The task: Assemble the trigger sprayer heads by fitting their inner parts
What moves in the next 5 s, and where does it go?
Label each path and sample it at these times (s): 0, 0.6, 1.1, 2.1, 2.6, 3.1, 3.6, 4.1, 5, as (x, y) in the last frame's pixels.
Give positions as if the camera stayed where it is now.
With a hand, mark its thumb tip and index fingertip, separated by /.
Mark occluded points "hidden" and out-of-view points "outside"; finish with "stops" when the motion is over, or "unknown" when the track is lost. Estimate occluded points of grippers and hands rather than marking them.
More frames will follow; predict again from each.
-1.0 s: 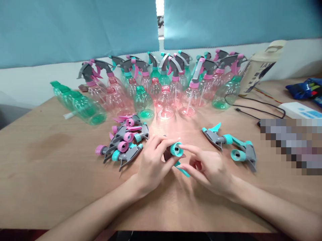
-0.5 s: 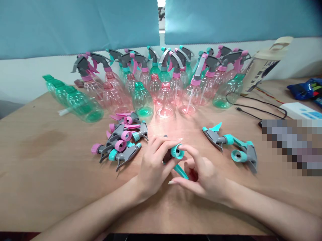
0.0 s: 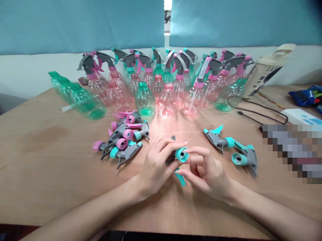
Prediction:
white ring gasket: (183, 155) (189, 157) (195, 159) (190, 156) (188, 161) (186, 157) (185, 158) hidden hidden
left hand: (182, 157)/(186, 147) (190, 163)/(190, 150) (184, 158)/(186, 148) (186, 158)/(187, 147) (191, 167)/(192, 153) (190, 168)/(190, 150) (189, 166)/(188, 151) (187, 165)/(188, 154) (186, 165)/(187, 155)
right hand: (181, 172)/(185, 155) (183, 166)/(184, 166) (188, 161)/(189, 161) (191, 157)/(205, 181) (190, 154)/(202, 177) (192, 158)/(195, 156) (190, 164)/(186, 158) stops

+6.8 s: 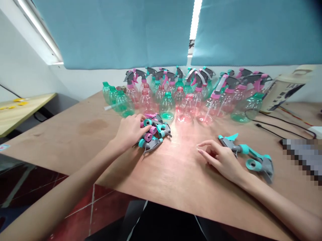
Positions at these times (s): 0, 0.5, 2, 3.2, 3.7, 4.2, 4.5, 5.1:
teal and gray sprayer head: (147, 124) hidden (180, 129) (184, 131) stops
teal and gray sprayer head: (230, 143) (230, 143) (230, 143) (237, 142) (229, 136) (113, 125) (117, 138) (131, 140)
teal and gray sprayer head: (263, 165) (263, 165) (263, 165) (262, 158) (248, 155) (242, 147) stops
teal and gray sprayer head: (152, 145) (152, 145) (152, 145) (152, 145) (152, 145) (152, 145) (152, 145) (158, 157)
teal and gray sprayer head: (164, 129) hidden (168, 135) (172, 135) (172, 135) (172, 135) (170, 139) (166, 137)
pink and gray sprayer head: (137, 136) (137, 136) (125, 143) (130, 145) stops
left hand: (152, 125)/(147, 122) (196, 132)/(194, 124) (164, 131)/(166, 123) (244, 150)/(239, 143) (237, 140)/(236, 136) (103, 116)/(111, 123) (108, 132)/(115, 135) (120, 132)/(125, 133)
right hand: (201, 152)/(199, 148) (205, 149)/(202, 148) (180, 152)/(176, 135) (253, 168)/(254, 146) (241, 158)/(238, 141) (196, 153)/(197, 129) (162, 174)/(163, 136) (151, 159)/(154, 131)

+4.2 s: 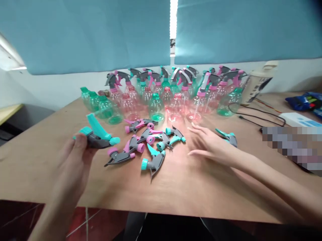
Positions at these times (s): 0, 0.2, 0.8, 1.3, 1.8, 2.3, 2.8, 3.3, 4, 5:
teal and gray sprayer head: (176, 134) (176, 134) (176, 134) (163, 134) (167, 129) stops
teal and gray sprayer head: (97, 139) (103, 151) (119, 150) (136, 167) (150, 165) (181, 146) (180, 146) (181, 147) (183, 149) (184, 149)
white ring gasket: hidden hidden hidden hidden (145, 161) (185, 148) (183, 149) (184, 150) stops
teal and gray sprayer head: (155, 163) (155, 163) (151, 165) (149, 152) stops
teal and gray sprayer head: (164, 141) (163, 143) (159, 141) (156, 139) stops
left hand: (82, 131)/(94, 136) (91, 147)/(101, 148) (107, 145)/(113, 144) (122, 160)/(130, 154) (151, 163)/(153, 158) (188, 152)/(186, 145) (186, 153)/(184, 147) (185, 156)/(185, 148) (183, 159)/(189, 149) (189, 156)/(190, 150)
right hand: (190, 153)/(189, 129) (159, 182)/(155, 141) (145, 168)/(145, 137) (155, 142)/(159, 126) (182, 142)/(179, 130) (199, 139)/(199, 138) (185, 159)/(184, 146) (184, 164)/(183, 149) (186, 163)/(186, 150) (188, 155)/(193, 163)

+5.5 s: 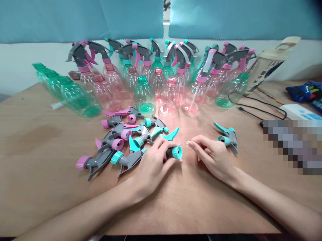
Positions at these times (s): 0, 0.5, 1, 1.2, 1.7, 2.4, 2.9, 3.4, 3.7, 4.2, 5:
teal and gray sprayer head: (172, 150) (173, 151) (174, 151) (175, 151) (171, 148) (171, 147) (178, 153) (182, 156) (182, 157) (179, 154) (178, 156)
white ring gasket: (179, 152) (179, 152) (183, 150) (184, 150) (187, 148) (193, 145) (199, 154) (191, 157) (187, 159) (184, 157) (183, 159)
left hand: (176, 157)/(179, 148) (174, 157)/(179, 148) (176, 158)/(179, 149) (177, 157)/(180, 148) (176, 155)/(178, 148) (179, 154)/(177, 148) (181, 162)/(185, 154) (184, 167)/(190, 156) (183, 167)/(187, 156) (183, 164)/(186, 151) (182, 166)/(186, 152)
right hand: (190, 144)/(191, 150) (181, 150)/(188, 144) (181, 153)/(186, 144) (183, 155)/(185, 145) (189, 150)/(190, 142) (188, 149)/(194, 146) (193, 145)/(210, 167) (182, 157)/(199, 165) (194, 144)/(198, 148) (193, 160)/(190, 158) (189, 164)/(180, 158)

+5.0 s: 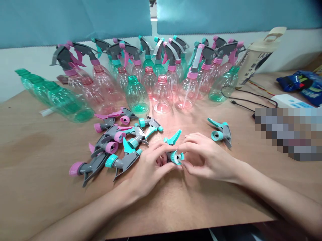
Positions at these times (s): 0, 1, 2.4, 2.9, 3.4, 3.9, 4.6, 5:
teal and gray sprayer head: (152, 123) (152, 123) (152, 123) (152, 123) (152, 123) (152, 123) (160, 130) (161, 133)
teal and gray sprayer head: (173, 155) (171, 152) (172, 152) (168, 152) (126, 117) (135, 126) (142, 122) (142, 122)
teal and gray sprayer head: (224, 133) (224, 133) (224, 133) (224, 133) (224, 133) (224, 133) (217, 136) (204, 158)
left hand: (178, 164)/(181, 150) (177, 161)/(180, 149) (174, 160)/(182, 149) (173, 162)/(176, 150) (130, 132)/(132, 115) (149, 150)/(156, 142) (163, 153)/(158, 149) (175, 172)/(180, 163)
right hand: (184, 162)/(174, 157) (184, 156)/(183, 155) (180, 159)/(176, 153) (184, 164)/(180, 156) (199, 167)/(194, 161) (231, 162)/(225, 154) (209, 146)/(205, 126) (196, 167)/(189, 152)

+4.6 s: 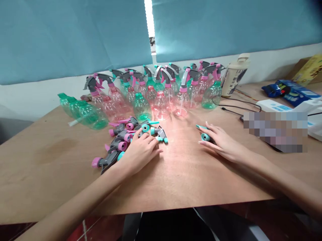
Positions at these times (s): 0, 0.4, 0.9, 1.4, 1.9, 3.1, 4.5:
teal and gray sprayer head: (207, 135) (194, 151) (175, 150) (175, 146) (175, 152) (172, 149) (172, 149)
left hand: (162, 149)/(158, 147) (171, 161)/(175, 154) (175, 156)/(170, 139) (172, 146)/(168, 137) (175, 156)/(177, 145) (174, 153)/(177, 150) (172, 153)/(178, 145)
right hand: (201, 144)/(197, 128) (188, 158)/(182, 147) (173, 137)/(173, 143) (173, 153)/(175, 141) (174, 169)/(175, 132) (175, 148)/(173, 141) (174, 148)/(176, 138)

